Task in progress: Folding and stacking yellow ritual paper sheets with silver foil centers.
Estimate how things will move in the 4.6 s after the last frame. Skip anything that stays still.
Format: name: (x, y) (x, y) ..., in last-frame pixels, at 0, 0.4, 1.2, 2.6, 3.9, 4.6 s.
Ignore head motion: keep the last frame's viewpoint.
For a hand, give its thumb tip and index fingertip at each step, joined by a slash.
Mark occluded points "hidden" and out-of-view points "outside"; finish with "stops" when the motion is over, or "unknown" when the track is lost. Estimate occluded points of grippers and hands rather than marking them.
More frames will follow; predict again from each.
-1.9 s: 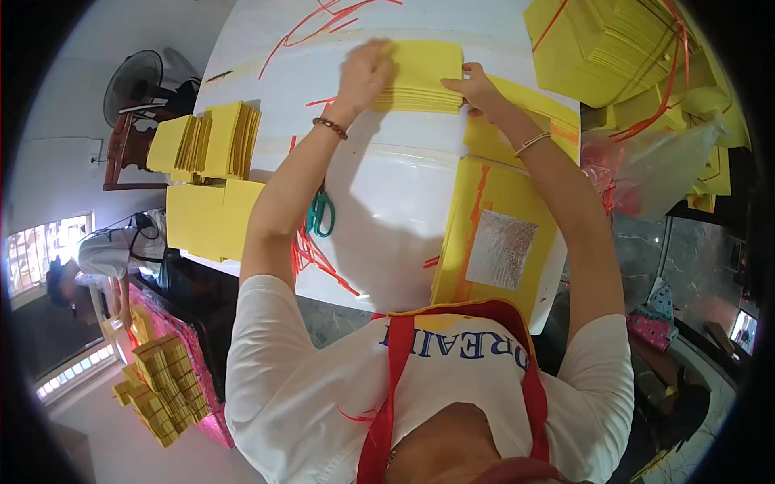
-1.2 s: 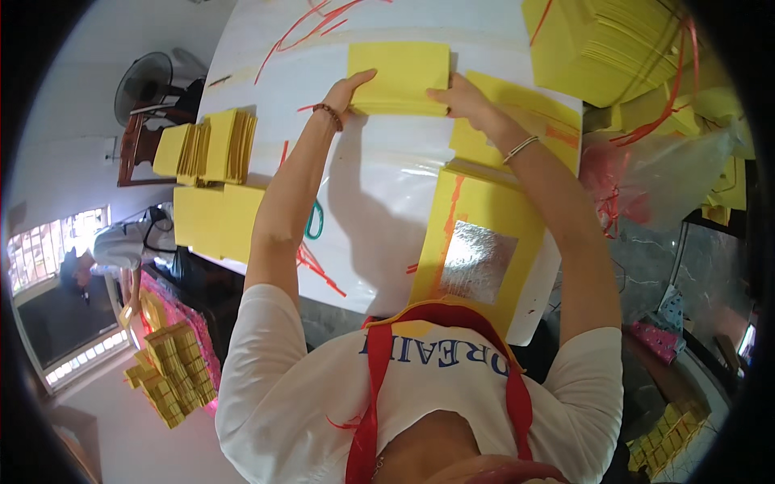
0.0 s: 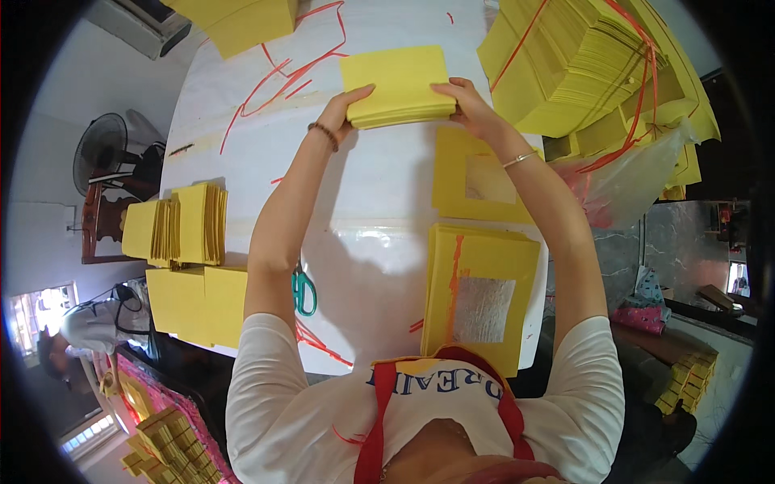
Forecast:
stack of folded yellow papers: (397, 85) (423, 52) (433, 52) (451, 52) (551, 185) (551, 185)
left hand: (371, 86)/(377, 91) (395, 44)/(403, 55) (408, 44)/(377, 40) (412, 41)/(370, 47) (444, 165)/(438, 151) (446, 160)/(444, 152)
right hand: (433, 88)/(443, 83) (454, 56)/(447, 63) (458, 58)/(454, 64) (449, 94)/(470, 94) (527, 201)/(535, 188) (538, 203)/(541, 197)

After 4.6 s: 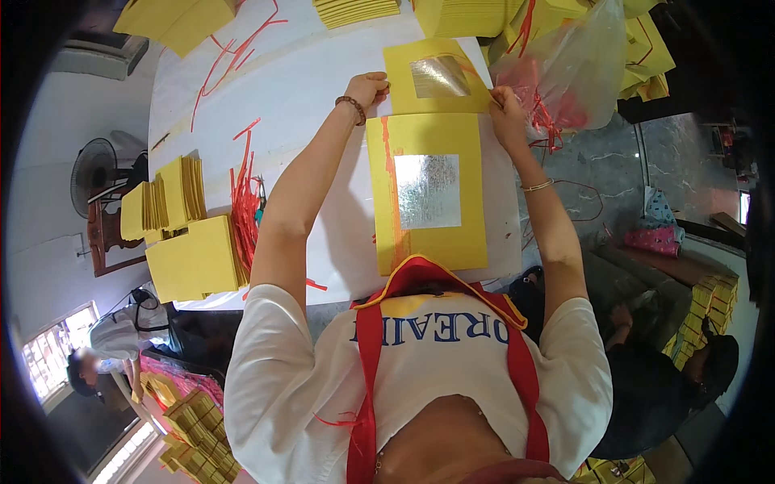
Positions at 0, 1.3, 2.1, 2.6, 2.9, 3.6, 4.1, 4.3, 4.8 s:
thin bunch of yellow foil sheets: (438, 77) (420, 62) (381, 44) (374, 53) (375, 57) (377, 71) (374, 80) (374, 79) (371, 86)
left hand: (387, 81)/(386, 76) (429, 46)/(421, 43) (388, 66)/(401, 71) (387, 75)/(394, 83) (383, 79)/(391, 89) (385, 98)/(392, 106) (388, 113)/(394, 118) (391, 118)/(395, 124) (392, 120)/(396, 120)
right hand: (489, 101)/(491, 94) (461, 70)/(461, 60) (433, 31)/(390, 25) (428, 41)/(383, 34) (433, 47)/(402, 47) (438, 66)/(404, 70) (433, 72)/(397, 72) (425, 68)/(385, 68) (421, 68)/(384, 74)

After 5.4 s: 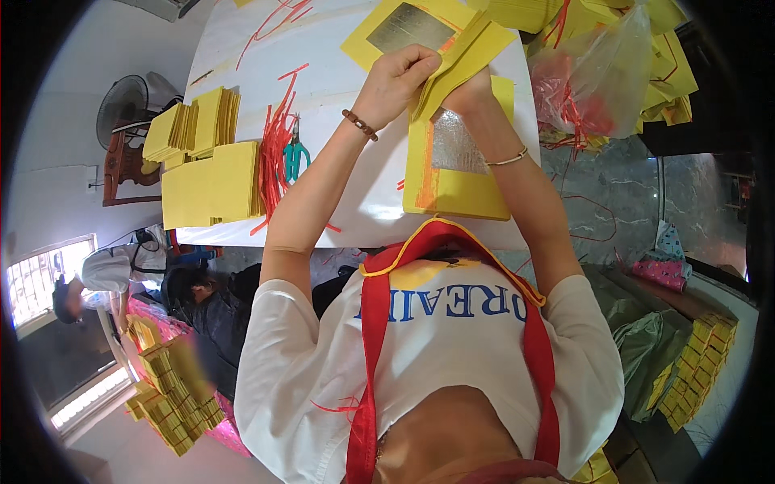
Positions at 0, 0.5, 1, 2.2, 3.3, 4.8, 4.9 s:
thin bunch of yellow foil sheets: (420, 36) (417, 34) (418, 35) (414, 38) (447, 33) (513, 70) (522, 73)
left hand: (436, 62)/(439, 68) (436, 65)/(436, 71) (437, 68)/(437, 72) (436, 83)/(436, 83) (457, 99)/(476, 73) (383, 149)/(389, 140) (390, 154)/(396, 145)
right hand: (471, 34)/(434, 29) (467, 31)/(434, 26) (462, 33)/(435, 33) (469, 42)/(429, 34) (499, 39)/(464, 22) (536, 72)/(531, 63) (541, 76)/(535, 66)

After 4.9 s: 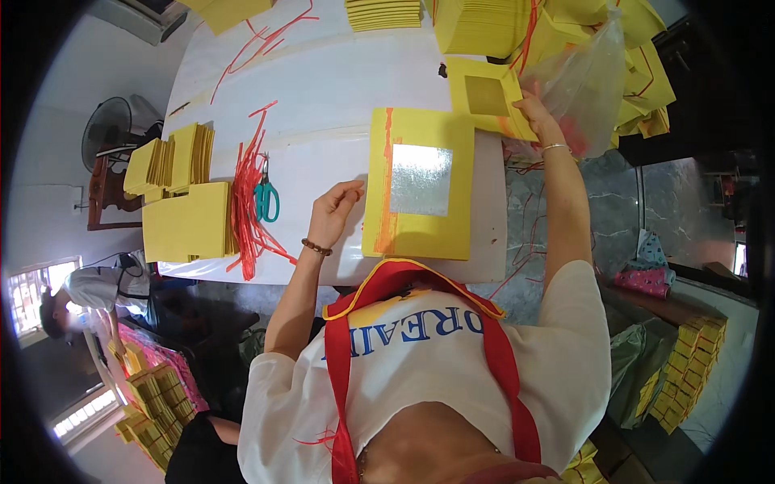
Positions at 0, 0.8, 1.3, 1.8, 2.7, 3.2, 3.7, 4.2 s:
thin bunch of yellow foil sheets: (489, 99) (470, 98) (464, 95) (473, 97) (486, 134) stops
left hand: (352, 195)/(359, 184) (367, 192)/(368, 180) (366, 190)/(368, 180) (371, 190)/(372, 179) (349, 191)/(373, 172) (346, 195)/(366, 175) (371, 254)/(379, 235) (367, 234)/(368, 227)
right hand: (509, 101)/(503, 90) (489, 85)/(488, 72) (479, 88)/(484, 73) (490, 88)/(496, 77) (480, 172)/(458, 155) (474, 172)/(448, 159) (458, 233)/(449, 218) (467, 228)/(449, 214)

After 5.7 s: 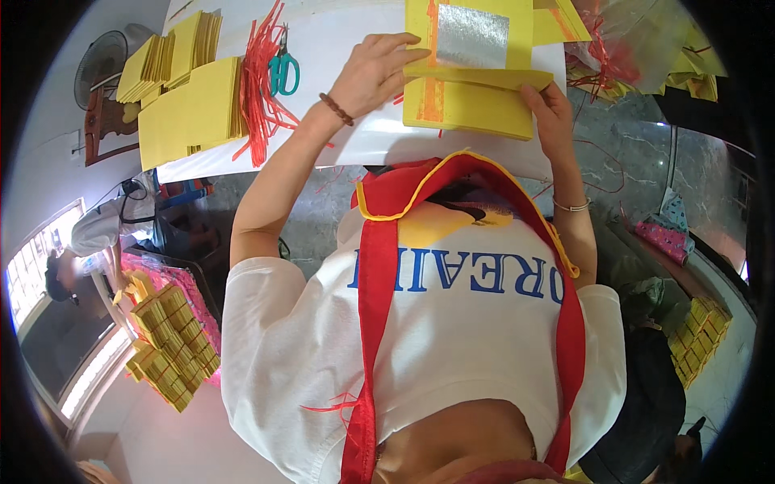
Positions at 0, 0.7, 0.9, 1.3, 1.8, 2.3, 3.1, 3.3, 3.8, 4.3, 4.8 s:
yellow foil paper bundle: (472, 40) (473, 74) (472, 76) (467, 77) (467, 74) (463, 78) (463, 78) (468, 72) (474, 66) (359, 5) (357, 5)
left hand: (408, 76)/(428, 51) (413, 103)/(419, 95) (412, 86)/(413, 73) (411, 81)/(390, 36) (411, 69)/(396, 34) (482, 95)/(489, 54) (478, 105)/(496, 61) (470, 115)/(481, 79) (462, 90)/(482, 69) (365, 21)/outside (374, 16)/outside
right hand: (524, 90)/(517, 77) (520, 120)/(516, 105) (518, 99)/(519, 80) (514, 98)/(517, 71) (514, 94)/(518, 69) (511, 97)/(514, 72) (482, 145)/(480, 112) (486, 142)/(483, 110) (564, 97)/(552, 85) (551, 102)/(541, 92) (550, 103)/(544, 92)

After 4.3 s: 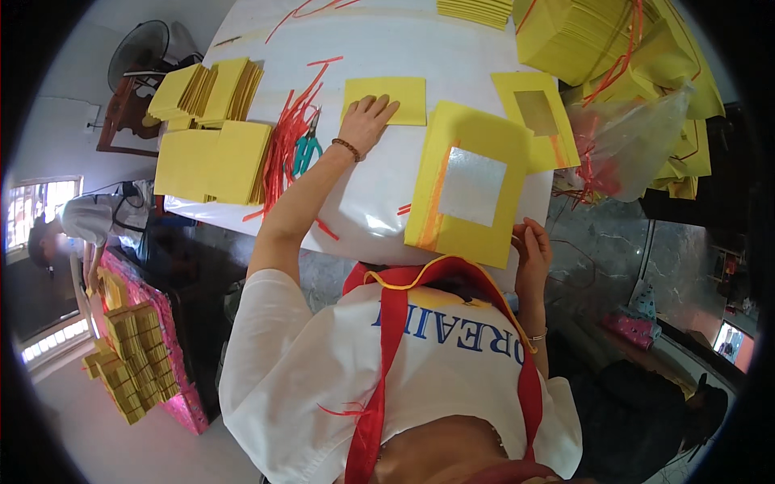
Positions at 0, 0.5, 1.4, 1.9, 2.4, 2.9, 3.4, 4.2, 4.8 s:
yellow foil paper bundle: (471, 185) (471, 185) (469, 188) (469, 187) (471, 185) (466, 217) (466, 198) stops
left hand: (387, 123)/(395, 102) (397, 122)/(396, 98) (423, 231)/(427, 221) (423, 224)/(423, 219) (422, 222)/(427, 213) (406, 225)/(430, 218) (422, 197)/(420, 197) (426, 185)/(416, 168) (470, 225)/(483, 184)
right hand: (529, 230)/(523, 219) (528, 233)/(525, 222) (506, 233)/(497, 224) (508, 231)/(498, 222) (500, 236)/(498, 223) (496, 254)/(499, 238) (503, 223)/(513, 203) (498, 215)/(509, 195) (496, 217)/(505, 198)

